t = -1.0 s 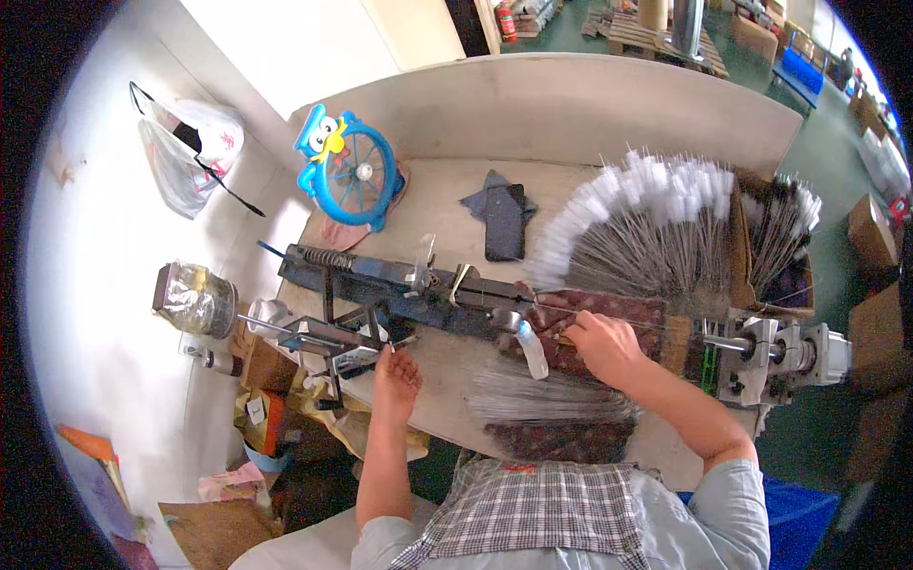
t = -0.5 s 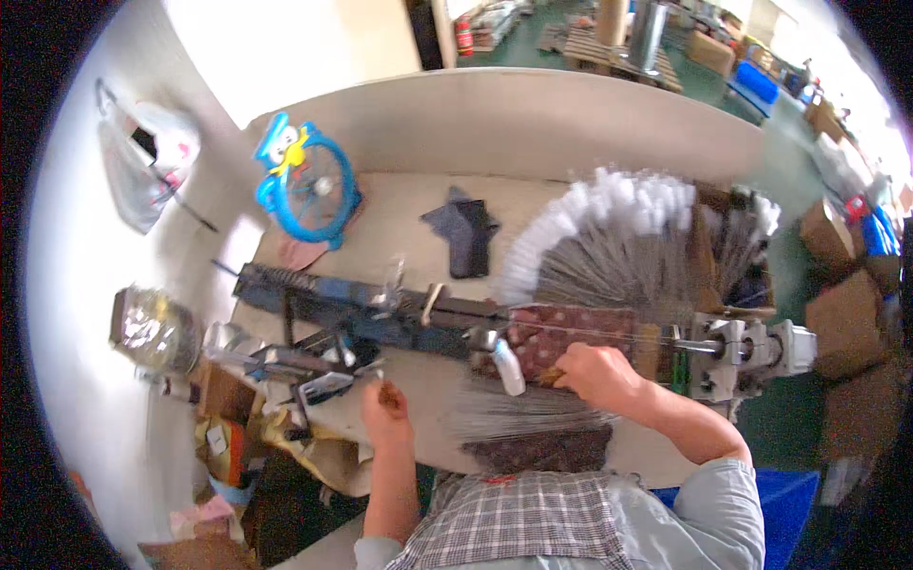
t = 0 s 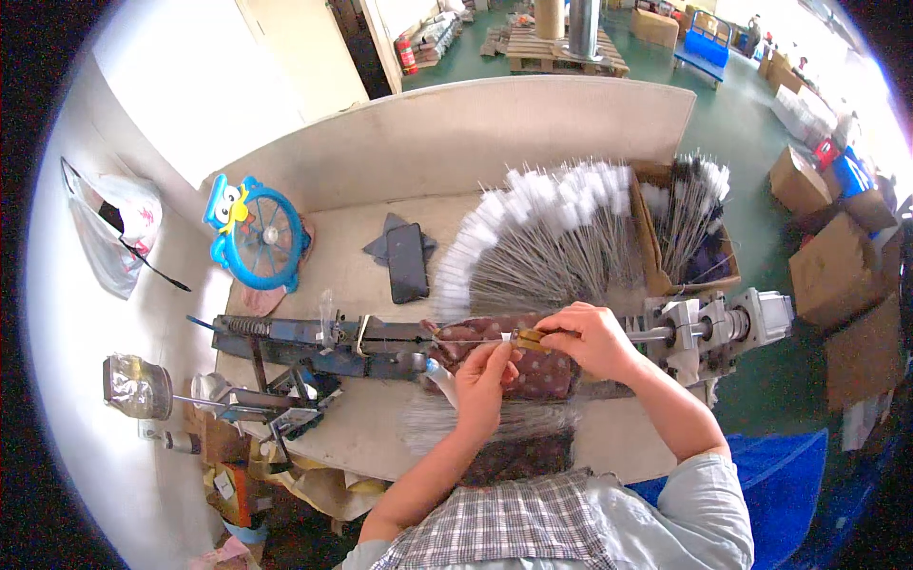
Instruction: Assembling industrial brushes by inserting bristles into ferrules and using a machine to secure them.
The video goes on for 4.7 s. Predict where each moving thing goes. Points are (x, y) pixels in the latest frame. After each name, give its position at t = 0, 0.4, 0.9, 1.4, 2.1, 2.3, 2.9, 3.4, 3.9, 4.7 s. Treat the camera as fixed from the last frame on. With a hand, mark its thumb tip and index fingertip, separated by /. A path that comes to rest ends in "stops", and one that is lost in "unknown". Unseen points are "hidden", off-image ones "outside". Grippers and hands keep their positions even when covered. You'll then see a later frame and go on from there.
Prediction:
small yellow comb tool: (529, 339) (504, 343) (480, 342) (479, 354) hidden hidden hidden hidden hidden (477, 351)
tuft of white bristles: (505, 338) (462, 338) (435, 346) (444, 339) (435, 342) (430, 345) (434, 347) (432, 343) (442, 350) (471, 346)
twisted wire brush stem: (539, 336) (574, 340) stops
left hand: (503, 348)/(511, 349) (456, 350)/(465, 349) (447, 348)/(477, 352) (442, 347)/(458, 339) (457, 350)/(458, 345) (458, 352)/(459, 348) (447, 351)/(458, 346) (464, 348)/(464, 341) (416, 353)/(456, 338) (265, 447)/(284, 449)
right hand: (548, 340)/(543, 327) (525, 344)/(525, 331) (478, 339)/(479, 333) (467, 353)/(465, 329) (477, 360)/(469, 340) (489, 355)/(479, 335) (470, 358)/(464, 329) (485, 352)/(480, 336) (508, 359)/(506, 347) (531, 410)/(531, 406)

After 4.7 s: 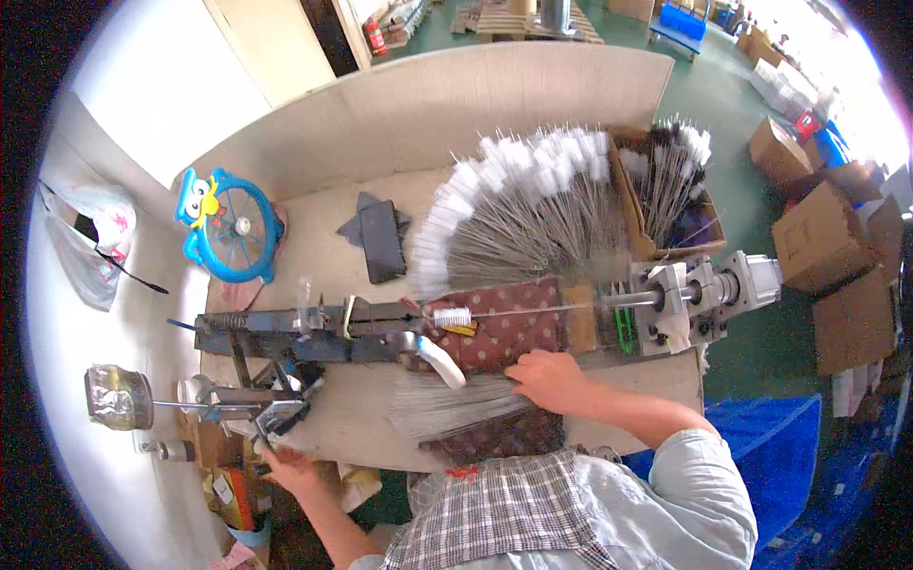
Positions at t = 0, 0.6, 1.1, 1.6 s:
tuft of white bristles: (451, 316) (451, 316) (451, 316) (471, 344)
twisted wire brush stem: (525, 311) (525, 311) (536, 316) (488, 339)
left hand: (256, 448)/(275, 447) (394, 387)/(399, 372) (368, 384)/(416, 393) (537, 314)/(537, 312)
right hand: (519, 385)/(519, 380) (560, 374)/(552, 366) (636, 314)/(625, 303) (587, 283)/(581, 273)

